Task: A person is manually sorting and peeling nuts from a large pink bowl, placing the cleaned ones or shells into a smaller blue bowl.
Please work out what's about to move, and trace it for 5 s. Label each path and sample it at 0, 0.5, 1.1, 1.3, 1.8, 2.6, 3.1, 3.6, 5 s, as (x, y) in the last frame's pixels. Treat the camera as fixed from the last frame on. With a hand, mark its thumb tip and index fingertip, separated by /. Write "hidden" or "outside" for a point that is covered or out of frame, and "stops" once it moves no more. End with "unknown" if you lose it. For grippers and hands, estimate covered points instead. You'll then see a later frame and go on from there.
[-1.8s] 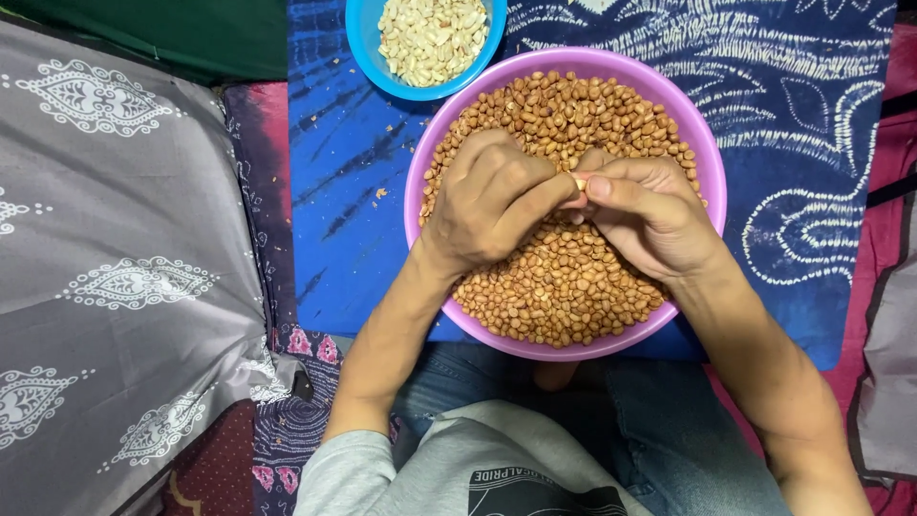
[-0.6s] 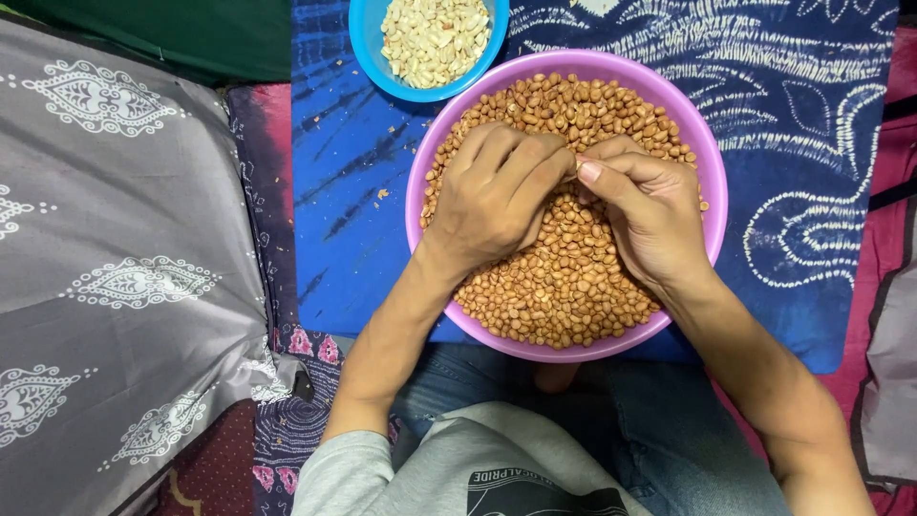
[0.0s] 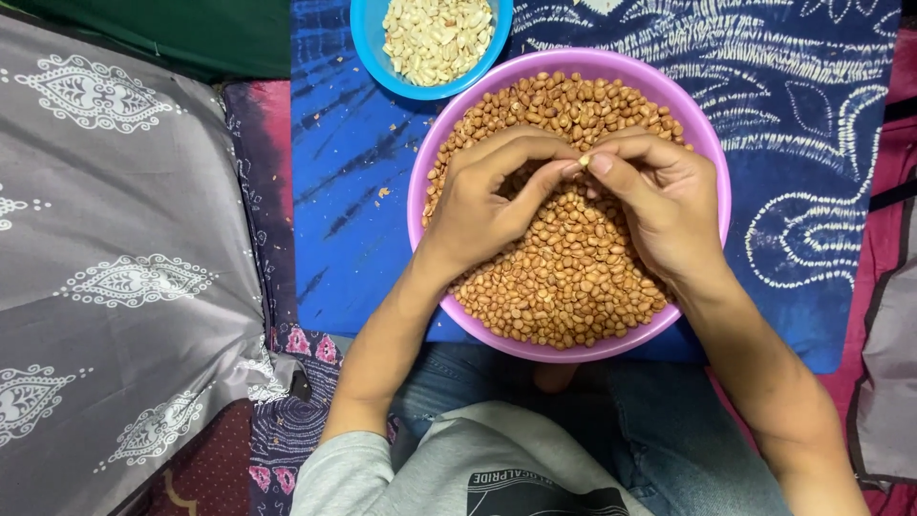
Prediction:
peanut: (585, 161) (584, 170) (574, 181) (570, 186) (571, 189) (566, 186) (567, 184) (566, 184) (571, 164)
left hand: (565, 171)/(576, 160) (570, 177)/(583, 172) (567, 184)/(576, 185) (566, 186)/(574, 189) (569, 191)/(573, 194) (562, 190)/(565, 193) (563, 186)/(567, 190) (554, 185)/(561, 186) (564, 179)/(573, 157)
right hand: (599, 163)/(595, 160) (594, 170)/(590, 166) (583, 181)/(582, 180) (582, 180)/(580, 182) (580, 184)/(580, 189) (580, 181)/(575, 182) (579, 182)/(580, 182) (583, 177)/(580, 179) (584, 176)/(583, 162)

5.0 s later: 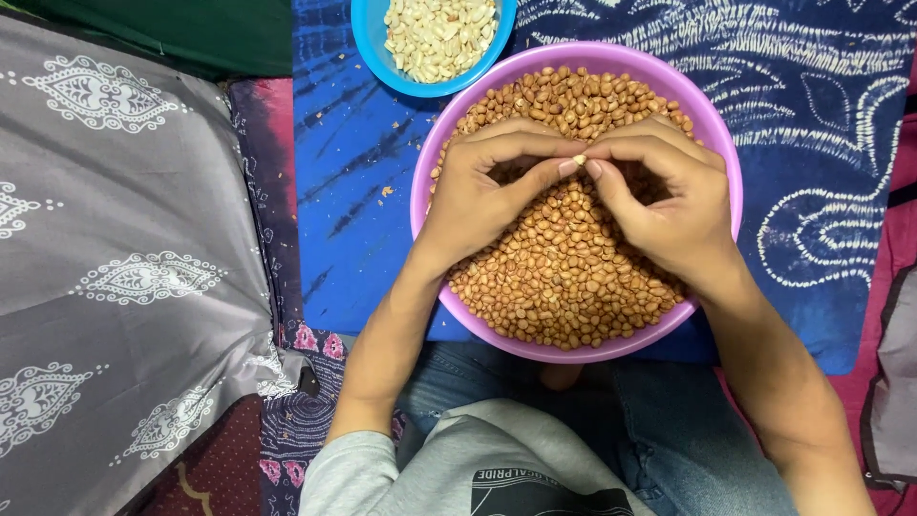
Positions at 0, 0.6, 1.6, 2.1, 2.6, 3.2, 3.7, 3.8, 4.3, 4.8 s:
peanut: (579, 159) (581, 167) (578, 165) (575, 170) (581, 171) (583, 175) (583, 182) (583, 181) (583, 182) (577, 175)
left hand: (571, 175)/(581, 152) (575, 180)/(579, 162) (566, 177)/(568, 155) (559, 180)/(563, 160) (572, 184)/(574, 167) (574, 182)/(581, 175) (572, 187)/(578, 181) (573, 187)/(579, 181) (568, 187)/(576, 184) (562, 187)/(569, 163)
right hand: (593, 171)/(591, 157) (598, 160)/(594, 163) (589, 165)/(583, 167) (591, 165)/(584, 173) (592, 168)/(588, 174) (592, 177)/(592, 177) (597, 183)/(595, 183) (597, 182)/(595, 182) (597, 182)/(595, 182) (611, 162)/(602, 160)

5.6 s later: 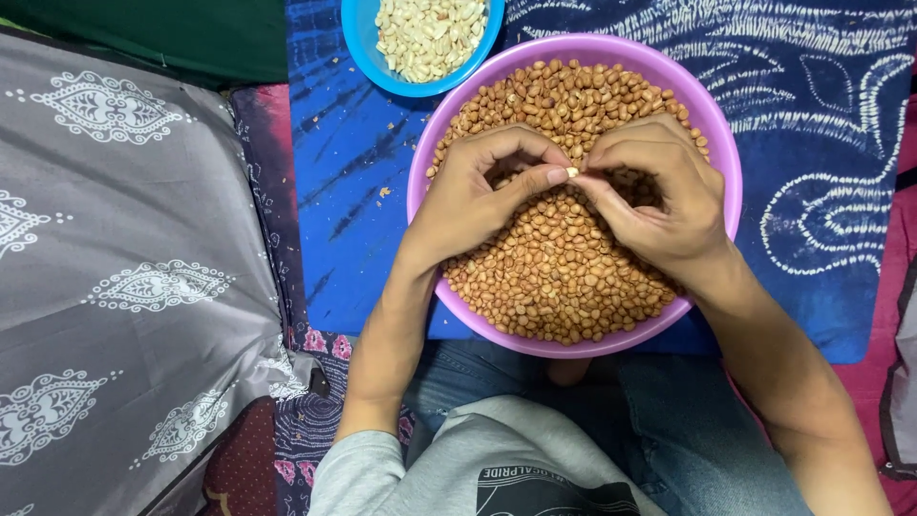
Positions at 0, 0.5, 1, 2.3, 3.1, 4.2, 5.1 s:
left hand: (563, 180)/(567, 167) (572, 181)/(569, 181) (572, 192)/(568, 185) (555, 188)/(568, 157) (530, 151)/(533, 101) (453, 140)/(464, 115) (555, 149)/(555, 52)
right hand: (580, 163)/(595, 156) (587, 166)/(603, 136) (584, 169)/(601, 143) (580, 207)/(583, 187) (574, 201)/(572, 191) (520, 163)/(523, 143) (522, 192)/(492, 123)

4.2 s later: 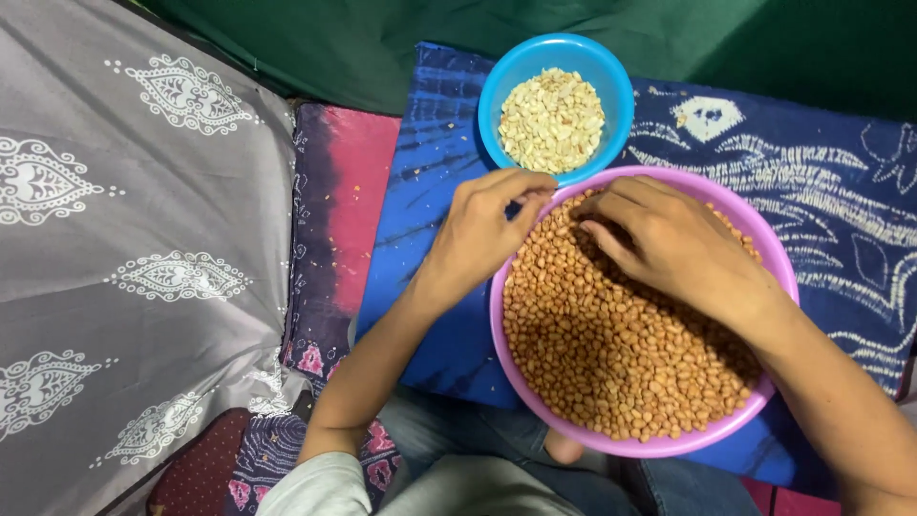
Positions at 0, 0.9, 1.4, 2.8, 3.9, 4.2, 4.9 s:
left hand: (541, 201)/(560, 183) (658, 232)/(670, 156) (677, 248)/(693, 175) (560, 246)/(578, 178) (616, 307)/(605, 230) (587, 275)/(598, 235) (604, 254)/(613, 224)
right hand: (591, 233)/(593, 216) (636, 262)/(592, 196) (668, 280)/(635, 198) (678, 273)/(653, 213) (642, 270)/(623, 224) (626, 283)/(609, 237) (634, 263)/(624, 223)

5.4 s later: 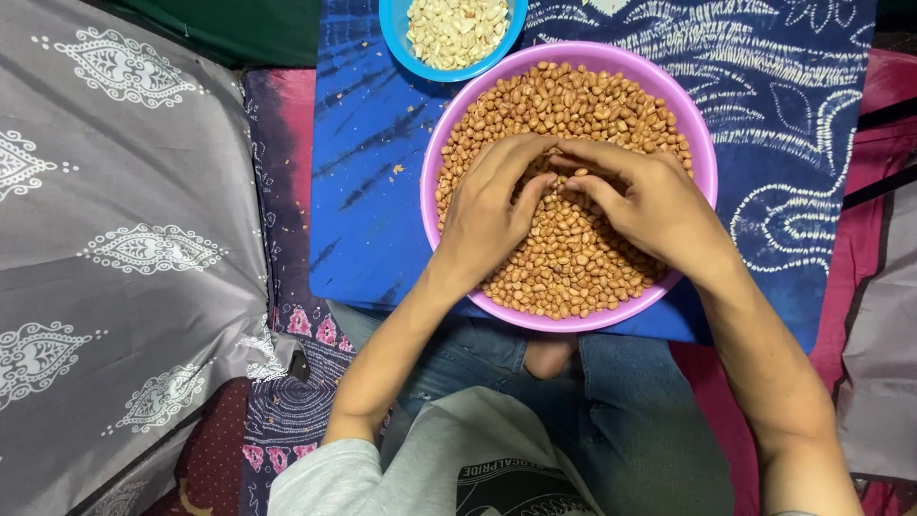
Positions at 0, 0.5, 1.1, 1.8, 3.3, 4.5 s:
peanut: (580, 173) (576, 164) (590, 154) (596, 142) hidden hidden
left hand: (546, 176)/(554, 140) (565, 166)/(576, 158) (578, 167)/(588, 160) (591, 148)/(594, 130) (568, 215)/(577, 196) (557, 179)/(565, 166)
right hand: (583, 185)/(560, 146) (569, 187)/(572, 115) (589, 155)/(589, 149) (598, 152)/(603, 153) (601, 198)/(584, 139) (601, 202)/(590, 128)

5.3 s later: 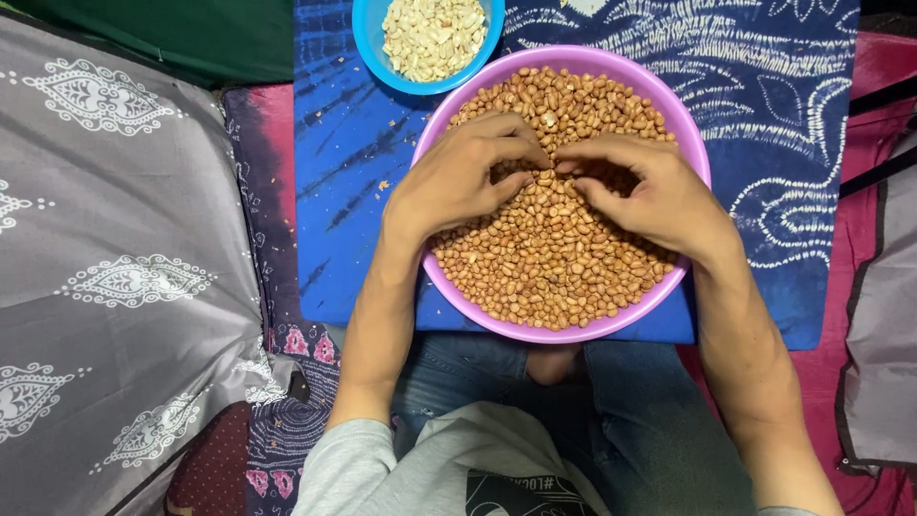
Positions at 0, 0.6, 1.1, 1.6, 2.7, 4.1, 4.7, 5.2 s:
left hand: (528, 179)/(539, 170) (517, 184)/(537, 162) (544, 171)/(556, 155) (572, 179)/(581, 161) (547, 174)/(564, 141) (568, 175)/(572, 156) (566, 157)/(577, 155) (574, 169)/(580, 163)
right hand: (589, 188)/(562, 152) (554, 192)/(543, 184) (570, 176)/(568, 170) (575, 164)/(588, 160) (613, 170)/(599, 134) (587, 180)/(599, 98) (574, 162)/(581, 144) (571, 165)/(576, 152)

